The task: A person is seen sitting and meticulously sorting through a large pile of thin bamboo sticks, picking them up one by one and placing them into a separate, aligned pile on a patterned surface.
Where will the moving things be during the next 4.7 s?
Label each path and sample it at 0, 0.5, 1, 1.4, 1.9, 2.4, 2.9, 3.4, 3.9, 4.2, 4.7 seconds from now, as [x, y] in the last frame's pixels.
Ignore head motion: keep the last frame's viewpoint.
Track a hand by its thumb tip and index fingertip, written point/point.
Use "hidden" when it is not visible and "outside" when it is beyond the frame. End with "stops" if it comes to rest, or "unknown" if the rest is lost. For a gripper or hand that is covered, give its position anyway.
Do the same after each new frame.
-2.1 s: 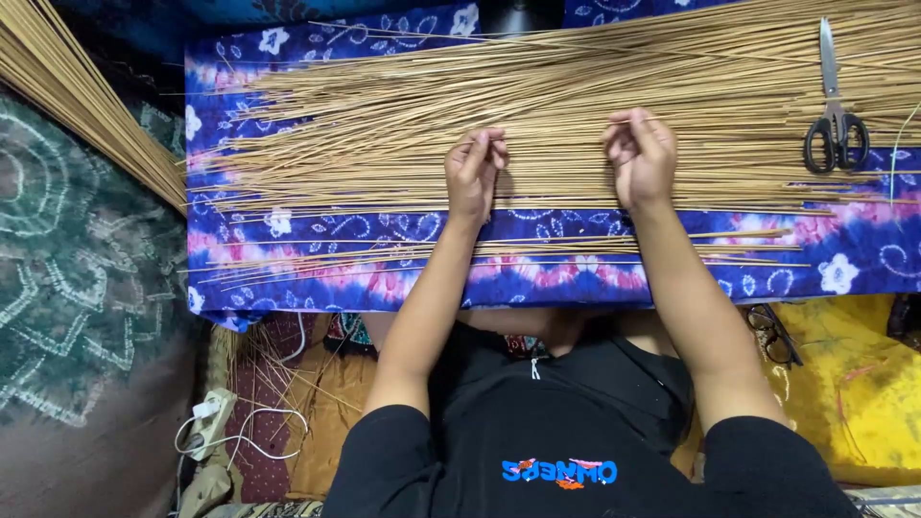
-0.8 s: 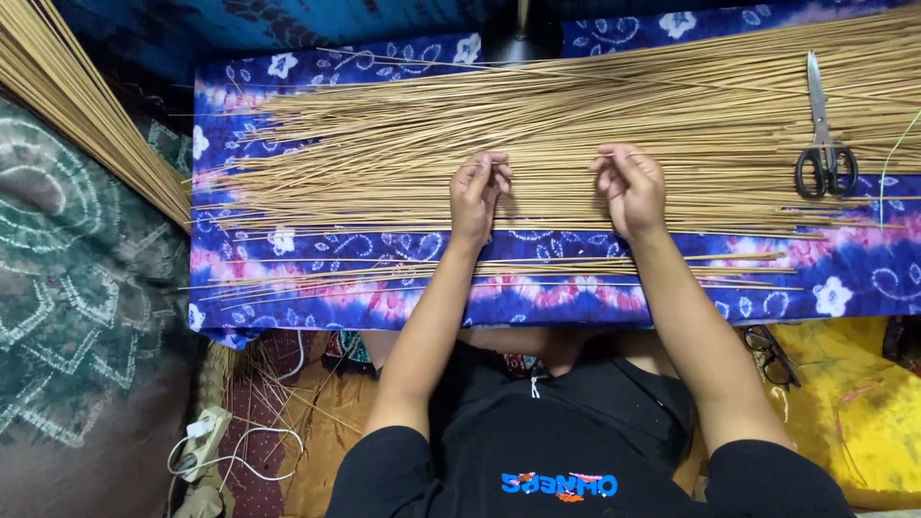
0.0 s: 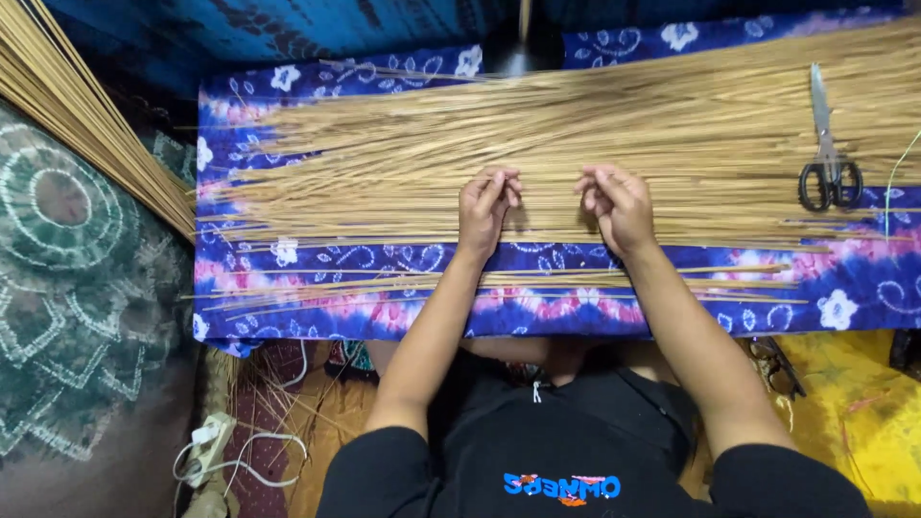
left hand: [501, 172]/[516, 171] [491, 169]/[508, 167] [502, 170]/[519, 169] [496, 169]/[513, 168] [482, 171]/[498, 169] [473, 169]/[489, 168] [497, 174]/[508, 173] [508, 178]/[521, 176] [497, 176]/[512, 175] [509, 180]/[523, 178] [504, 180]/[524, 180]
right hand: [602, 171]/[586, 170] [652, 151]/[626, 153] [609, 165]/[593, 167] [617, 163]/[599, 164] [642, 156]/[620, 159] [656, 152]/[632, 152] [626, 162]/[609, 163] [613, 164]/[594, 167] [641, 155]/[617, 158] [617, 162]/[598, 166] [610, 173]/[584, 174]

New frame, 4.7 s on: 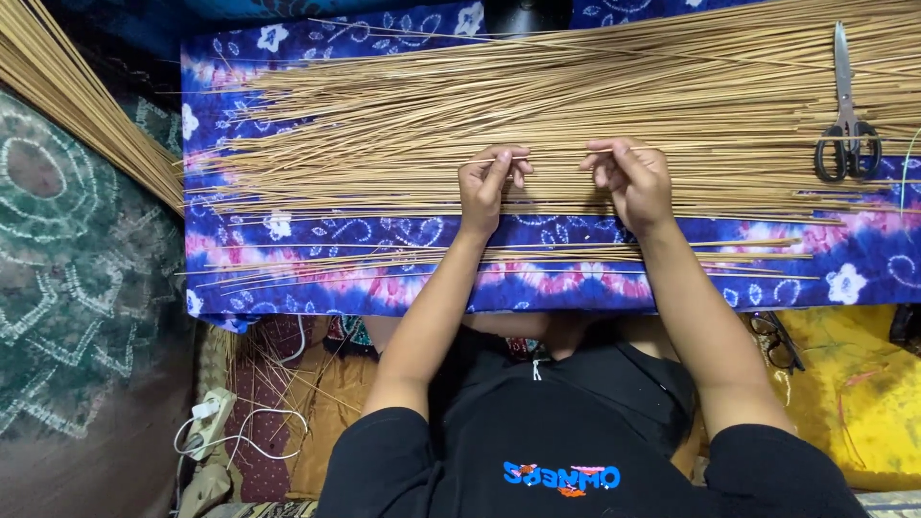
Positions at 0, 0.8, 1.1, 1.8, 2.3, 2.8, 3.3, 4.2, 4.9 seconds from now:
left hand: [508, 152]/[528, 151] [508, 150]/[526, 152] [479, 144]/[501, 144] [495, 146]/[512, 147] [508, 149]/[525, 152] [505, 147]/[524, 152] [497, 145]/[517, 148] [492, 143]/[510, 144] [501, 146]/[519, 147]
right hand: [619, 144]/[592, 145] [620, 141]/[600, 144] [670, 132]/[648, 135] [641, 130]/[623, 134] [610, 141]/[595, 144] [615, 140]/[598, 145] [655, 130]/[622, 132] [676, 125]/[627, 125] [643, 136]/[623, 134]

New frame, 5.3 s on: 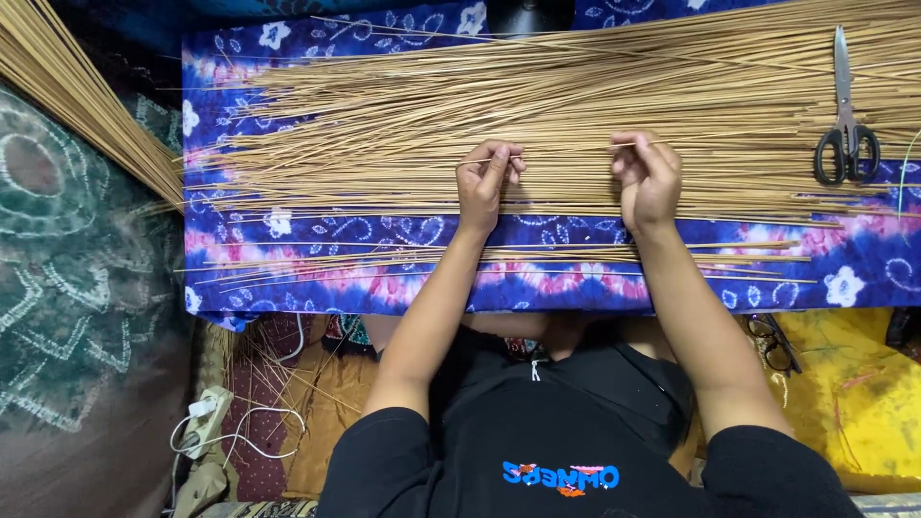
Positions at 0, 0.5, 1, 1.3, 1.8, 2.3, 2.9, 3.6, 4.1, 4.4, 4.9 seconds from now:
left hand: [505, 145]/[522, 149] [488, 140]/[507, 143] [496, 142]/[513, 146] [475, 140]/[493, 143] [474, 140]/[494, 143] [458, 139]/[478, 142] [482, 144]/[504, 148] [490, 147]/[511, 144] [488, 147]/[510, 147] [487, 148]/[507, 147] [482, 148]/[502, 147]
right hand: [641, 137]/[624, 139] [671, 127]/[641, 131] [655, 130]/[632, 133] [663, 127]/[641, 129] [665, 124]/[643, 124] [674, 125]/[649, 130] [636, 134]/[611, 137] [643, 132]/[625, 131] [629, 136]/[615, 133] [645, 129]/[629, 128] [658, 125]/[639, 119]

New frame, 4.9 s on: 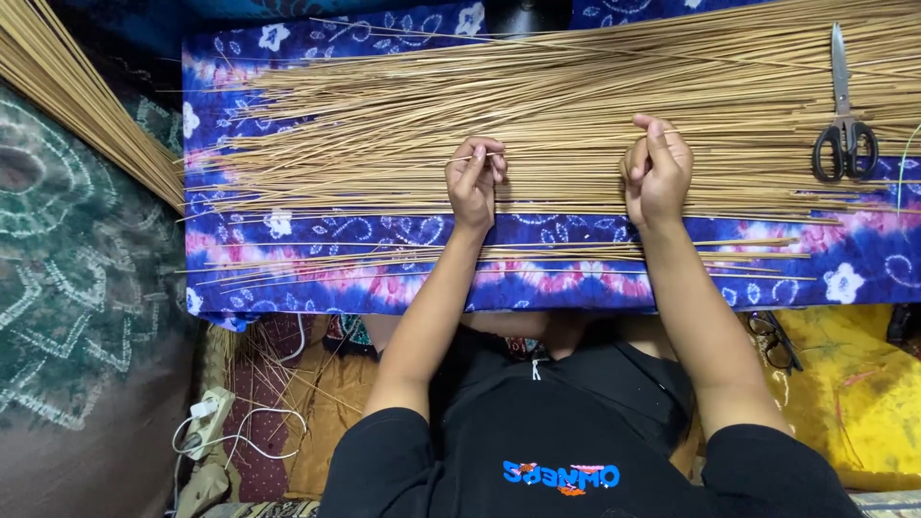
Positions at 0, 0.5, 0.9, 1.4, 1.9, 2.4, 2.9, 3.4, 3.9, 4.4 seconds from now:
right hand: [656, 124]/[637, 117] [636, 153]/[633, 139] [644, 145]/[635, 135] [675, 128]/[651, 124] [638, 134]/[614, 134] [653, 131]/[630, 127] [659, 126]/[635, 122] [639, 132]/[620, 129] [671, 122]/[630, 125] [637, 129]/[614, 131]

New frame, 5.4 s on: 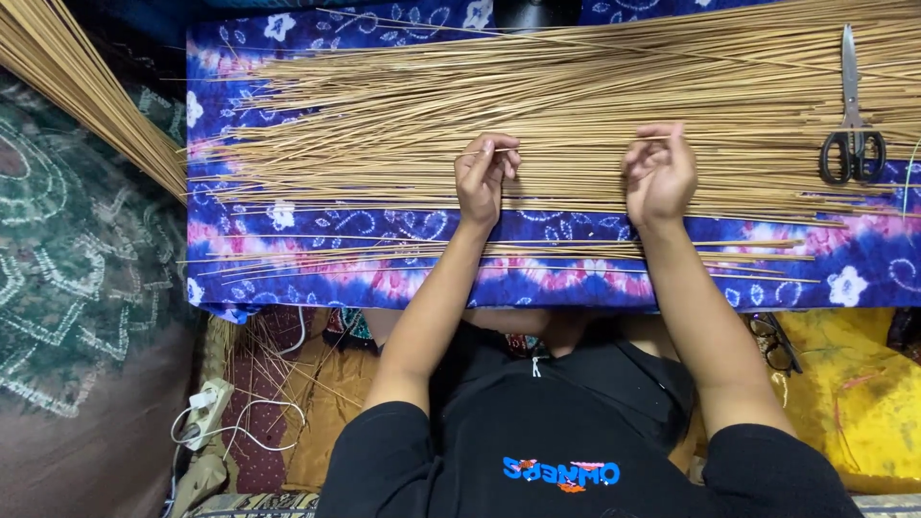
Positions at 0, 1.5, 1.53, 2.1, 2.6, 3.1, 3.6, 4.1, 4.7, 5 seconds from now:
left hand: [488, 140]/[516, 140] [503, 145]/[528, 143] [499, 144]/[523, 142] [483, 140]/[506, 138] [492, 141]/[513, 139] [510, 142]/[526, 142] [492, 140]/[510, 140] [490, 139]/[509, 137] [496, 139]/[517, 139] [479, 137]/[500, 134]
right hand: [682, 126]/[643, 127] [643, 128]/[618, 133] [653, 127]/[625, 131] [698, 122]/[663, 121] [679, 123]/[653, 122] [641, 129]/[617, 133] [665, 127]/[638, 129] [694, 122]/[665, 122] [652, 128]/[632, 130] [695, 125]/[672, 123]

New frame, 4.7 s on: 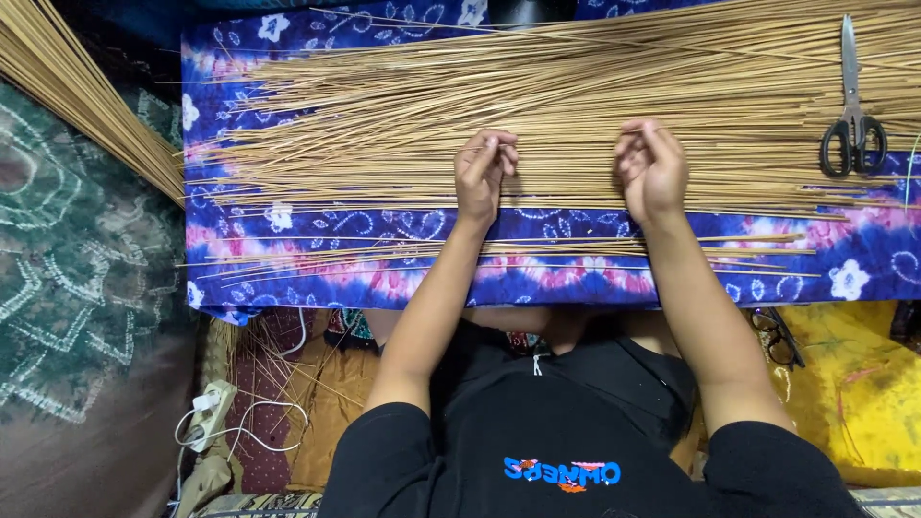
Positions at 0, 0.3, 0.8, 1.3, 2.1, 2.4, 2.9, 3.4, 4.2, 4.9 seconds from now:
thin bamboo stick: [553, 141] [550, 137] [552, 141] [569, 185] [526, 215] [537, 229] [534, 239] stops
left hand: [492, 137]/[513, 136] [475, 135]/[496, 132] [476, 130]/[498, 127] [455, 194]/[476, 195] [379, 228]/[366, 208] [495, 259]/[489, 245] [501, 248]/[502, 245] [512, 253]/[517, 235] [535, 150]/[539, 153] [537, 147]/[537, 147]
right hand: [649, 123]/[628, 125] [692, 119]/[669, 117] [604, 140]/[590, 145] [641, 198]/[643, 179] [637, 234]/[634, 236] [617, 240]/[606, 237] [627, 242]/[629, 238] [624, 246]/[626, 238] [581, 150]/[581, 144] [578, 147]/[575, 141]

